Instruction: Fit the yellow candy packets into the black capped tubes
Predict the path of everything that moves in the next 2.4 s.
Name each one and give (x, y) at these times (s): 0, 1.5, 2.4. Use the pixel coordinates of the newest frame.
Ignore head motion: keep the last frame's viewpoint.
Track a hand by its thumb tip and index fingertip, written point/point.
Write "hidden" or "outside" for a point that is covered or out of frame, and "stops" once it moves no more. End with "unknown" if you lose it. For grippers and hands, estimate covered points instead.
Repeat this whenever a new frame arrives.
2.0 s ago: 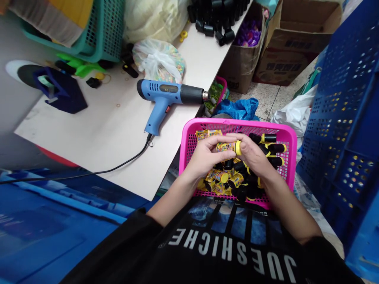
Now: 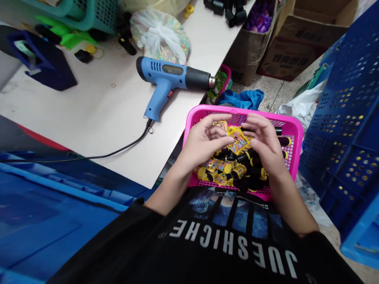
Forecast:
black tube with yellow cap: hidden (257, 140) (249, 146)
left hand: (238, 141)/(232, 119) (241, 138)/(243, 132) (255, 157)/(253, 139)
right hand: (248, 139)/(242, 124) (252, 149)/(254, 134) (262, 138)/(240, 135)

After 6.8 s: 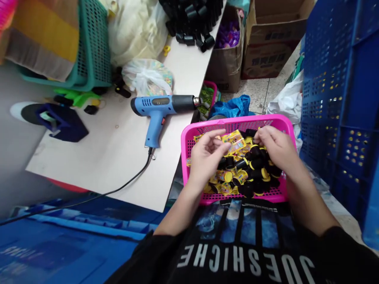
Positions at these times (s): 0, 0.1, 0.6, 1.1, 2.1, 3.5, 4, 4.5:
black tube with yellow cap: hidden (261, 137) (256, 139) (251, 144) (246, 148) hidden hidden hidden
yellow printed candy packet: hidden hidden hidden hidden hidden (217, 144) (233, 143) (239, 157)
left hand: (232, 146)/(226, 133) (229, 144)/(226, 134) (233, 144)/(225, 133) (231, 142)/(233, 138) (246, 156)/(239, 143) unknown
right hand: (252, 136)/(254, 144) (250, 143)/(257, 143) (251, 143)/(250, 135) (256, 144)/(250, 137) (257, 139)/(238, 133) (218, 141)/(220, 146) (235, 147)/(230, 133) (241, 163)/(245, 148)

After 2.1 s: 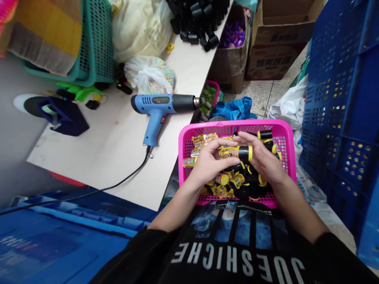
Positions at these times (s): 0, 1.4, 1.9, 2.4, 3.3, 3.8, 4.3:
black tube with yellow cap: hidden hidden hidden hidden (251, 144) (249, 147) (246, 152)
yellow printed candy packet: hidden (215, 145) (230, 146) (234, 162) (229, 149) (230, 149) (234, 152)
right hand: (254, 145)/(236, 136) (216, 143)/(218, 147) (232, 150)/(228, 136) (236, 169)/(242, 153) (251, 151)/(253, 136) (253, 151)/(252, 141) (245, 152)/(243, 147)

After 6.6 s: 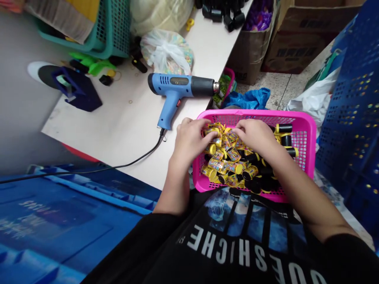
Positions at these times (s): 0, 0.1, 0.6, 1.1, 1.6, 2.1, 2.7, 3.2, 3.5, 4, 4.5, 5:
black tube with yellow cap: hidden hidden hidden hidden (274, 131) (276, 139) (263, 140) (254, 140) (255, 146) (251, 151) (217, 137) hidden
yellow printed candy packet: hidden hidden hidden (234, 131) (235, 136) (244, 138) (245, 139) (249, 140) (249, 145) (246, 150) (216, 138) hidden
left hand: (215, 131)/(211, 123) (213, 133)/(212, 126) (216, 137)/(208, 145) (232, 131)/(231, 121) (238, 135)/(230, 135) (243, 135)/(238, 129) (240, 132)/(240, 131) (257, 150)/(253, 131) (264, 157)/(261, 140) (262, 159)/(259, 143) (231, 140)/(228, 130) (232, 133)/(228, 119)
right hand: (235, 128)/(237, 133) (230, 132)/(235, 137) (215, 125)/(220, 125) (240, 134)/(247, 144) (265, 138)/(270, 139) (266, 147)/(271, 129) (266, 145)/(263, 133) (259, 149)/(262, 130) (267, 138)/(249, 135) (263, 145)/(249, 140) (243, 120)/(241, 130) (235, 133)/(251, 138)

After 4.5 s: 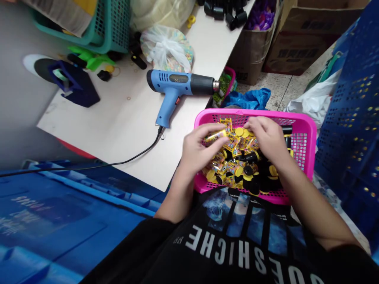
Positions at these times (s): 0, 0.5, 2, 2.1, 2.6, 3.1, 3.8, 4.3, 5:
black tube with yellow cap: hidden hidden (282, 129) (269, 135) (263, 132) (256, 137) (249, 142) (246, 147) (210, 131)
yellow printed candy packet: hidden (230, 131) (232, 136) (232, 135) (241, 136) (243, 140) (244, 142) (242, 147) (208, 131)
left hand: (229, 140)/(226, 130) (230, 133)/(227, 119) (235, 137)/(225, 134) (236, 136)/(228, 125) (241, 137)/(239, 134) (245, 138)/(245, 132) (255, 151)/(254, 136) (259, 159)/(254, 143) (217, 136)/(215, 122)
right hand: (242, 121)/(240, 131) (233, 134)/(249, 139) (275, 136)/(278, 123) (268, 140)/(271, 127) (271, 131)/(264, 126) (253, 144)/(254, 131) (260, 139)/(245, 133) (257, 145)/(245, 136) (226, 143)/(228, 145)

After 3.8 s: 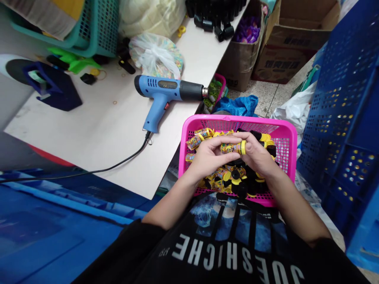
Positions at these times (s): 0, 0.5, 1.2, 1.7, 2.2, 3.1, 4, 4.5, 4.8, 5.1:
black tube with yellow cap: (235, 148) (232, 152) (199, 137) hidden hidden hidden hidden hidden hidden hidden
yellow printed candy packet: (230, 148) (228, 152) (197, 137) hidden hidden hidden hidden hidden hidden hidden
black tube with yellow cap: hidden hidden hidden hidden (261, 145) (237, 148) (193, 127) (195, 131) (192, 132) hidden
yellow printed candy packet: hidden hidden (216, 147) (228, 144) (231, 144) (232, 148) (192, 127) (194, 132) (193, 133) hidden
left hand: (240, 156)/(239, 141) (243, 164)/(239, 148) (206, 141)/(204, 127) (228, 141)/(225, 129) (228, 140)/(226, 138) (237, 154)/(235, 138) (201, 132)/(199, 121) (202, 134)/(203, 123) (196, 134)/(199, 125) (205, 136)/(208, 130)
right hand: (244, 144)/(232, 138) (240, 150)/(232, 142) (215, 148)/(218, 150) (251, 128)/(248, 138) (266, 149)/(264, 143) (243, 155)/(240, 141) (235, 141)/(233, 143) (218, 149)/(219, 147) (223, 143)/(223, 138) (226, 137)/(227, 142)

